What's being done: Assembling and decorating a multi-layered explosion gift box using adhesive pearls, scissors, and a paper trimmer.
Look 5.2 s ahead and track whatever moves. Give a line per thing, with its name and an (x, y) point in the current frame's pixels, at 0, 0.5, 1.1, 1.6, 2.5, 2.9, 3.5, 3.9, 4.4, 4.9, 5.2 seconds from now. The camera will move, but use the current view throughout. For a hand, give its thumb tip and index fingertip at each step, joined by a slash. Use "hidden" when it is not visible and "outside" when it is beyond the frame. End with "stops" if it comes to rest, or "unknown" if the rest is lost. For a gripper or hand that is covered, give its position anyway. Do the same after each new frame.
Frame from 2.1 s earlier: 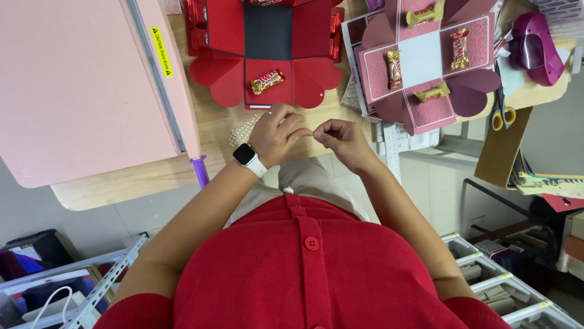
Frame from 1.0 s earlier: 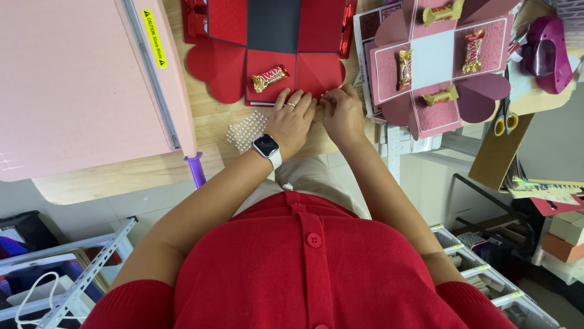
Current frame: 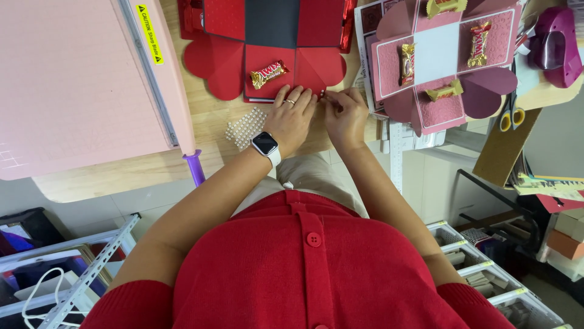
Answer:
sheet of adhesive pearls: (245, 127) (245, 127) (245, 127) (245, 127) (266, 132) (267, 136) (273, 148) (271, 147) (268, 144) (258, 140) (258, 140)
small adhesive pearl: hidden hidden hidden hidden hidden hidden hidden hidden (286, 151) (296, 135) (303, 134)
left hand: (311, 114)/(316, 96) (312, 116)/(316, 96) (311, 115)/(316, 95) (310, 114)/(316, 95) (289, 139)/(273, 105) (277, 153)/(255, 110) (278, 167)/(280, 140) (286, 158)/(281, 151) (286, 152)/(279, 149) (286, 136)/(292, 135) (294, 135)/(300, 133)
right hand: (328, 98)/(327, 93) (323, 96)/(325, 96) (323, 95)/(324, 95) (323, 95)/(324, 95) (319, 137)/(320, 133) (292, 147)/(292, 133) (294, 152)/(292, 143) (287, 155)/(288, 149) (289, 155)/(292, 150) (307, 139)/(306, 134) (306, 136)/(306, 135)

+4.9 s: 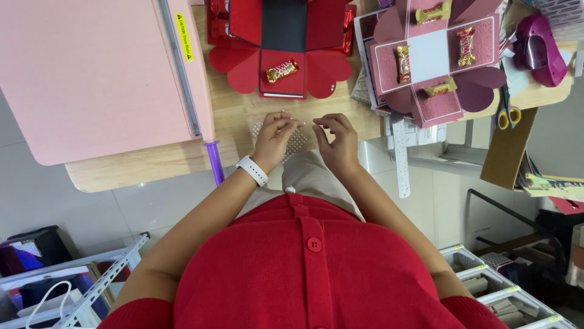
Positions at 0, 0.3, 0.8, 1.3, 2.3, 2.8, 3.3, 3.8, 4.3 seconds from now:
small adhesive pearl: (304, 123) (311, 121) (322, 110) (326, 92) stops
left hand: (295, 123)/(301, 123) (302, 122)/(308, 121) (321, 126)/(322, 112) (313, 114)/(321, 92) (310, 116)/(321, 93) (309, 118)/(321, 93) stops
right hand: (315, 125)/(313, 121) (313, 122)/(313, 121) (326, 110)/(328, 112) (327, 97)/(330, 95) stops

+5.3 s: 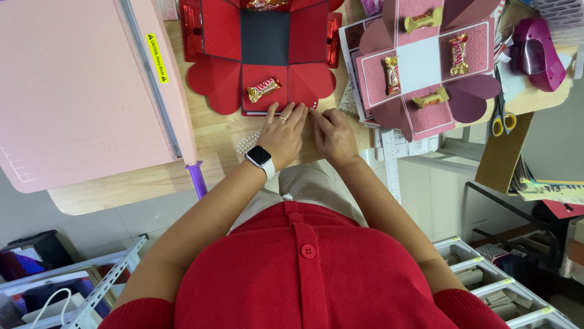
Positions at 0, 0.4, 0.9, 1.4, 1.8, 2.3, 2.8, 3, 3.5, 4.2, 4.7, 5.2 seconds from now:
left hand: (300, 135)/(307, 109) (300, 135)/(307, 110) (300, 136)/(306, 112) (300, 137)/(306, 112) (299, 138)/(306, 112) (249, 119)/(222, 92) (228, 109)/(206, 86) (230, 106)/(218, 85) (252, 109)/(250, 103) (268, 82)/(242, 40) (231, 101)/(228, 67) (241, 118)/(230, 104)
right hand: (316, 121)/(312, 111) (314, 123)/(310, 111) (323, 121)/(314, 105) (320, 124)/(311, 108) (319, 125)/(309, 112) (328, 117)/(318, 105) (329, 96)/(350, 68) (328, 91)/(349, 62) (327, 85)/(329, 69) (335, 88)/(346, 61) stops

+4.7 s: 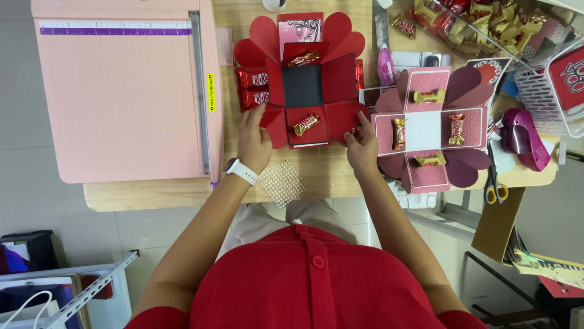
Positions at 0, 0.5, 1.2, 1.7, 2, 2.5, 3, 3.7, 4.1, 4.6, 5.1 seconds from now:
white cardstock sheet: hidden hidden hidden hidden hidden hidden hidden hidden (510, 22) (510, 22) (529, 27)
left hand: (263, 132)/(267, 104) (267, 147)/(261, 134) (259, 132)/(255, 119) (261, 130)/(257, 113) (262, 146)/(259, 127) (283, 179)/(289, 166) (368, 185)/(376, 178) (488, 153)/(488, 145) outside outside outside
right hand: (352, 134)/(365, 113) (351, 138)/(366, 116) (353, 137)/(365, 123) (351, 133)/(360, 114) (384, 156)/(392, 142) (420, 257)/(423, 249) (480, 258)/(482, 251) outside outside outside outside

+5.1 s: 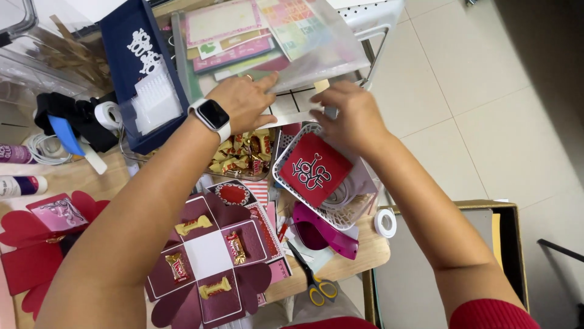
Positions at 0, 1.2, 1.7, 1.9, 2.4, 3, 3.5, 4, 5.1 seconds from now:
clear plastic folder of patterned papers: (269, 44) (315, 66) hidden hidden hidden hidden hidden hidden hidden
white cardstock sheet: (294, 108) (305, 152) (403, 182) (352, 205) (203, 273) (215, 218) (220, 222) (220, 224) (183, 216)
yellow and gray scissors: (312, 280) (312, 280) (312, 280) (312, 280) (312, 280) (312, 274) (322, 272) outside outside
left hand: (278, 121)/(268, 101) (258, 107)/(272, 103) (211, 186)/(204, 183) (144, 305)/(161, 303) outside outside/(155, 313) outside outside outside
right hand: (317, 112)/(315, 102) (355, 229)/(358, 227) (536, 284)/(541, 291) unknown

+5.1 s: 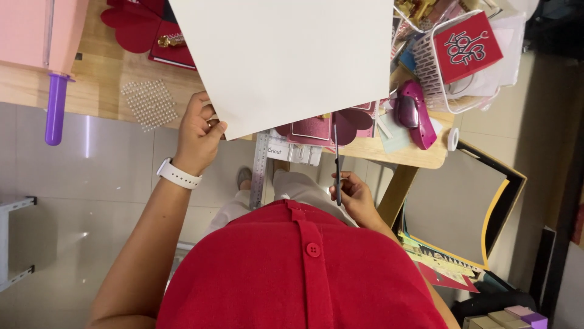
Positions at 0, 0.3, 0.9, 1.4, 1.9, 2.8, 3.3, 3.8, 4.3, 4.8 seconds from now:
white cardstock sheet: (287, 46) (284, 42) (310, 68) (302, 83) (294, 83) (295, 80) (295, 80) (294, 82) (290, 84) (287, 86)
yellow and gray scissors: (338, 169) (379, 153) (378, 112) (357, 123) (370, 144) (353, 185) (339, 183) (336, 184) (333, 186) (331, 187)
left hand: (222, 122)/(216, 96) (216, 119)/(207, 90) (194, 72)/(181, 44) (280, 152)/(274, 138) (281, 149)/(272, 137) (287, 153)/(276, 139) (281, 150)/(271, 133) (279, 152)/(269, 136) (275, 154)/(266, 138) (271, 156)/(263, 140)
right hand: (330, 190)/(333, 177) (378, 163)/(368, 158) (349, 126)/(363, 121) (332, 134)/(348, 129) (366, 160)/(363, 148) (371, 201)/(358, 192) (358, 196)/(343, 190) (356, 197)/(342, 190) (352, 199)/(338, 192) (350, 200)/(335, 193)

